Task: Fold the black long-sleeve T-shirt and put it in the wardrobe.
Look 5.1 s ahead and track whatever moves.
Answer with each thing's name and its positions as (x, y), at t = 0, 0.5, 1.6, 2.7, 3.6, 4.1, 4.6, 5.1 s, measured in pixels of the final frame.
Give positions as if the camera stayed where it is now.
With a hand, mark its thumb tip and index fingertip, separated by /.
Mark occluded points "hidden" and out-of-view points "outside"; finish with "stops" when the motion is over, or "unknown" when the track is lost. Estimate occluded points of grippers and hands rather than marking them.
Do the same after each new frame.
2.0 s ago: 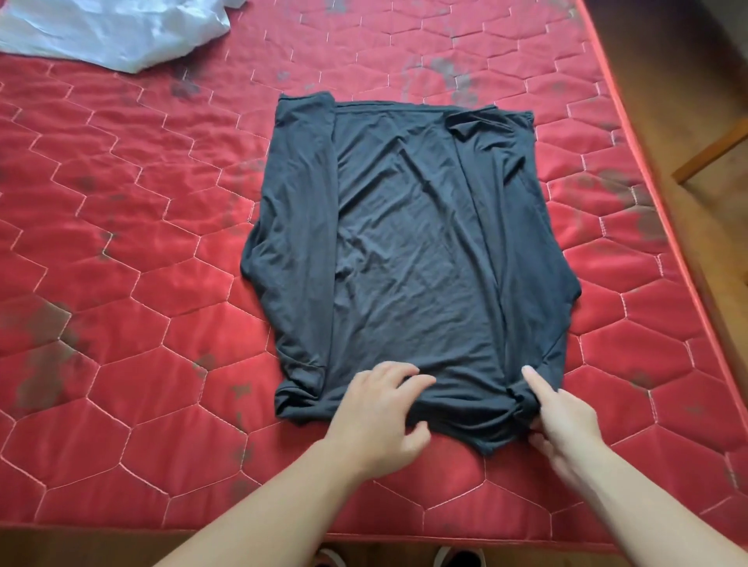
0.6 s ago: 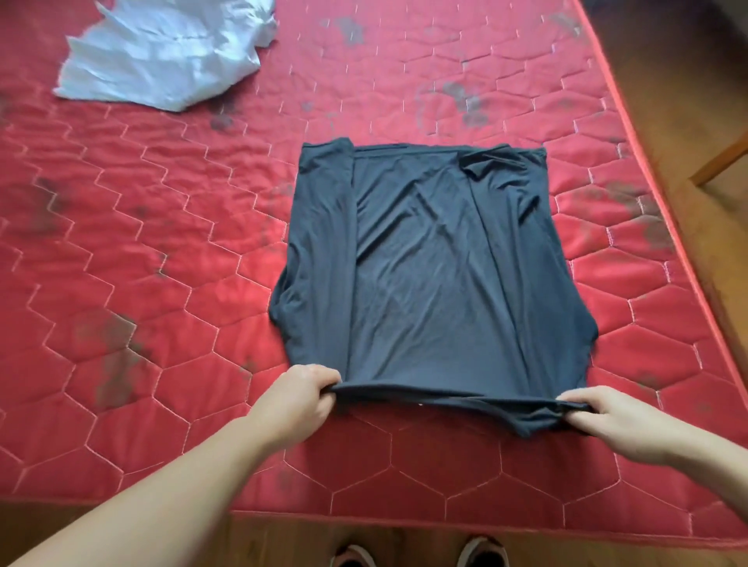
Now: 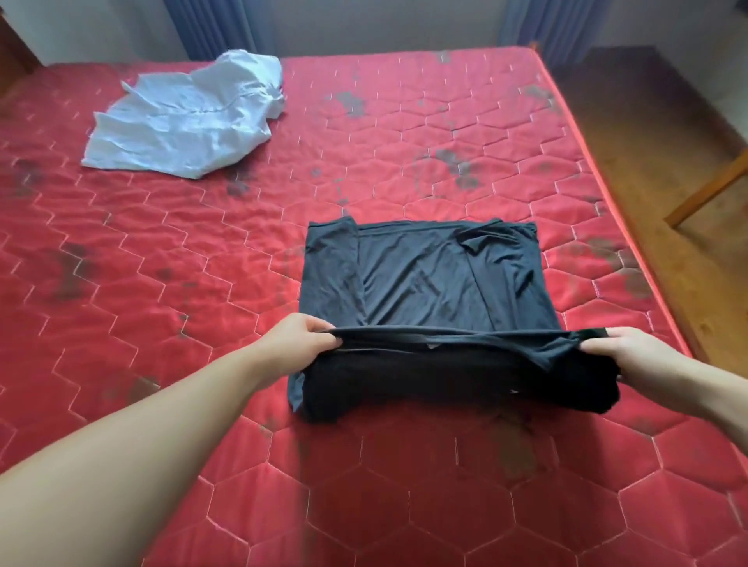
black long-sleeve T-shirt: (444, 321) (448, 289) (422, 286) (419, 278) (424, 283) (428, 296) (434, 290) (423, 297)
left hand: (338, 342)/(347, 352) (367, 238)/(374, 261) (337, 235)/(342, 223) (353, 207)/(356, 207) (353, 225)/(359, 208) (378, 253)/(372, 234) (377, 260)/(378, 238) (381, 251)/(379, 230)
right hand: (577, 352)/(559, 357) (528, 250)/(518, 256) (476, 236)/(481, 242) (475, 238)/(479, 244) (469, 215)/(478, 209) (471, 236)/(476, 220) (494, 280)/(500, 259) (451, 260)/(446, 240)

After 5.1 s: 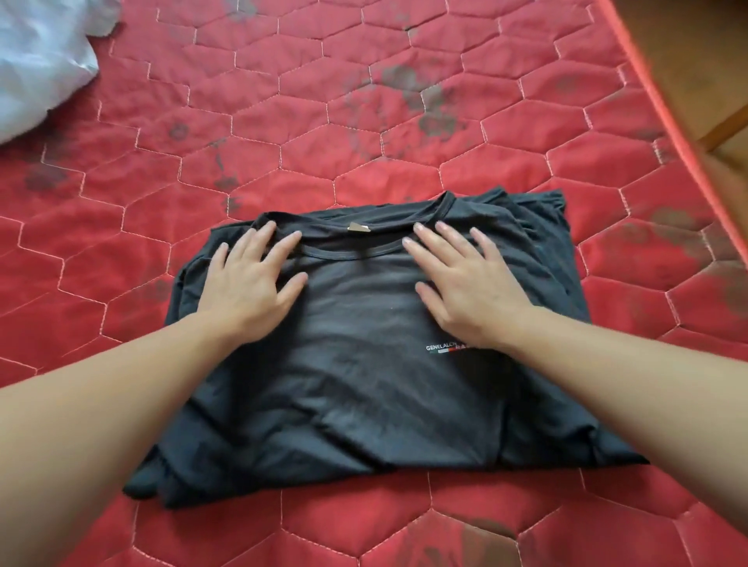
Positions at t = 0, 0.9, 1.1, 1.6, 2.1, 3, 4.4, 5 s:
black long-sleeve T-shirt: (380, 351) (382, 350) (381, 348) (385, 351) (350, 342) (336, 343) (242, 380) (253, 335)
left hand: (300, 273)/(294, 232) (288, 235)/(281, 238) (284, 219)/(270, 223) (317, 249)/(308, 206) (634, 438)/(574, 399) (468, 364)/(499, 339) (152, 430)/(147, 426) (174, 422)/(153, 398)
right hand: (421, 284)/(410, 242) (444, 211)/(450, 210) (447, 202)/(457, 201) (438, 243)/(434, 203) (535, 285)/(565, 284) (475, 198)/(485, 195) (171, 311)/(175, 269) (220, 425)/(215, 357)

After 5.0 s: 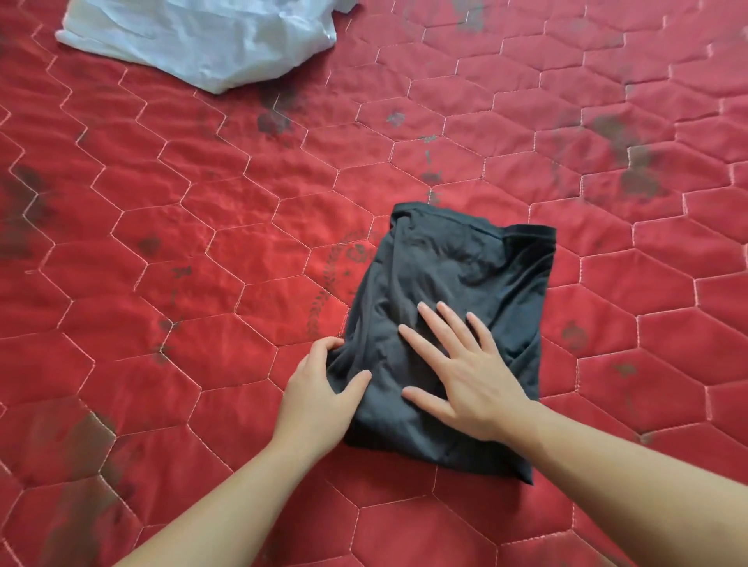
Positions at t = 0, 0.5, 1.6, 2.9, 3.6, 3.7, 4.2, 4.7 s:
black long-sleeve T-shirt: (450, 321) (453, 333) (443, 342) (453, 360) (453, 399) (460, 397) (459, 344) (446, 334)
left hand: (367, 371)/(348, 344) (361, 356)/(354, 320) (394, 214)/(390, 221) (341, 438)/(373, 413) (357, 364)/(388, 399) (396, 407)/(408, 401) (371, 306)/(377, 305) (358, 293)/(354, 290)
right hand: (404, 388)/(403, 328) (480, 446)/(482, 383) (536, 242)/(537, 268) (542, 478)/(531, 478) (551, 424)/(535, 415) (554, 402)/(536, 393) (552, 301)/(541, 312) (529, 293)/(531, 308)

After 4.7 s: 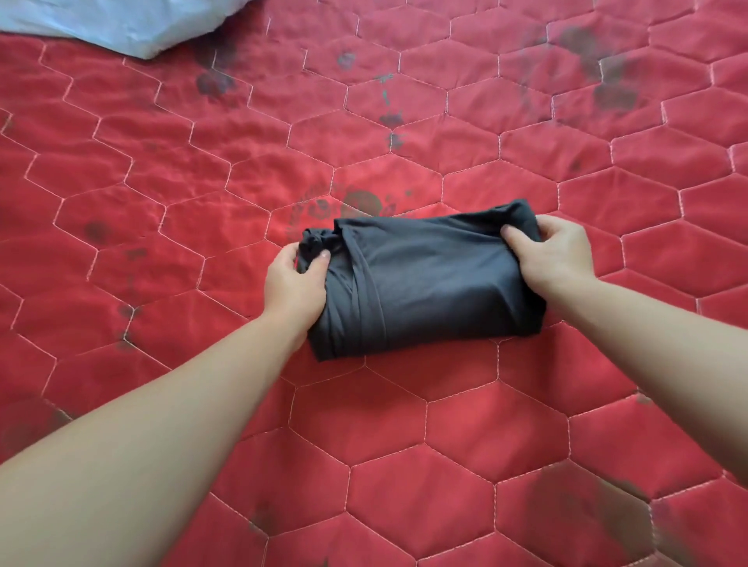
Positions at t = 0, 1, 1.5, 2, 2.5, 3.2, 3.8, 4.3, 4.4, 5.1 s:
black long-sleeve T-shirt: (423, 281) (413, 277) (524, 261) hidden hidden hidden hidden hidden hidden hidden
left hand: (325, 250)/(320, 247) (435, 323)/(438, 262) (480, 130)/(518, 99) unknown
right hand: (505, 226)/(509, 241) (509, 343)/(503, 284) (665, 123)/(516, 227) unknown

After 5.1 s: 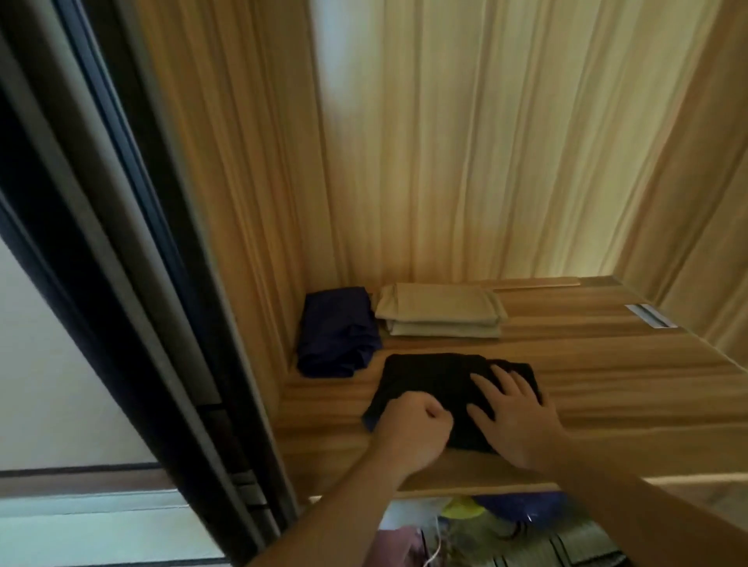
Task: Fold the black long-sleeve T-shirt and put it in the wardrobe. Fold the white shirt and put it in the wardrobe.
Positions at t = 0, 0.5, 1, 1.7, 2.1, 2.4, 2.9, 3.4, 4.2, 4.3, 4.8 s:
black long-sleeve T-shirt: (452, 392) (456, 380) (456, 362) hidden hidden hidden hidden hidden hidden hidden hidden
left hand: (447, 407)/(452, 423) (470, 397)/(448, 365) (462, 378)/(448, 345) unknown
right hand: (468, 403)/(471, 372) (484, 387)/(480, 358) (495, 373)/(496, 346) unknown

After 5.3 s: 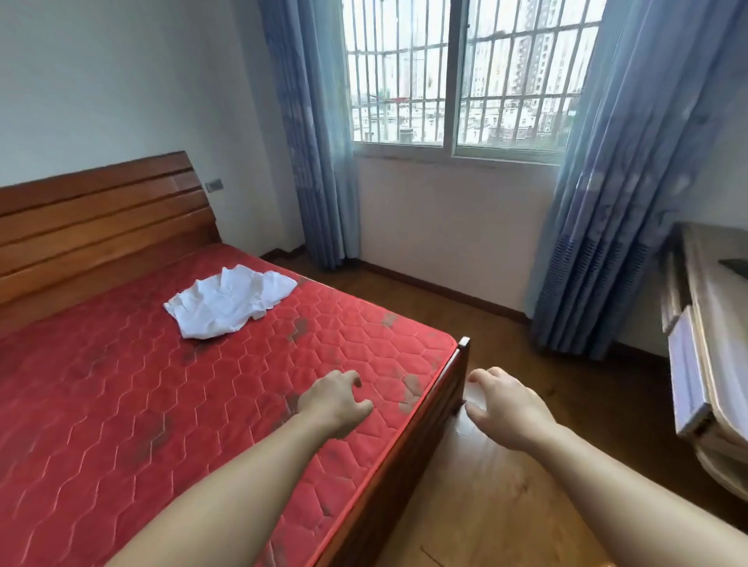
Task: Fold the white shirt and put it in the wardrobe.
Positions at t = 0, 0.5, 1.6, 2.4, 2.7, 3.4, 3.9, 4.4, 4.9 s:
left hand: (372, 398)/(362, 382) (425, 284)/(412, 281) (404, 208)/(393, 210) (320, 221)/(311, 226) (291, 234)/(283, 239) (272, 285)/(273, 294) (268, 295)/(268, 306) (260, 294)/(259, 298) (249, 267)/(245, 270)
right hand: (462, 394)/(465, 374) (488, 262)/(484, 254) (429, 196)/(420, 194) (336, 206)/(327, 208) (294, 227)/(286, 231) (284, 281)/(273, 280) (286, 288)/(272, 292) (264, 270)/(264, 263) (266, 270)/(250, 271)

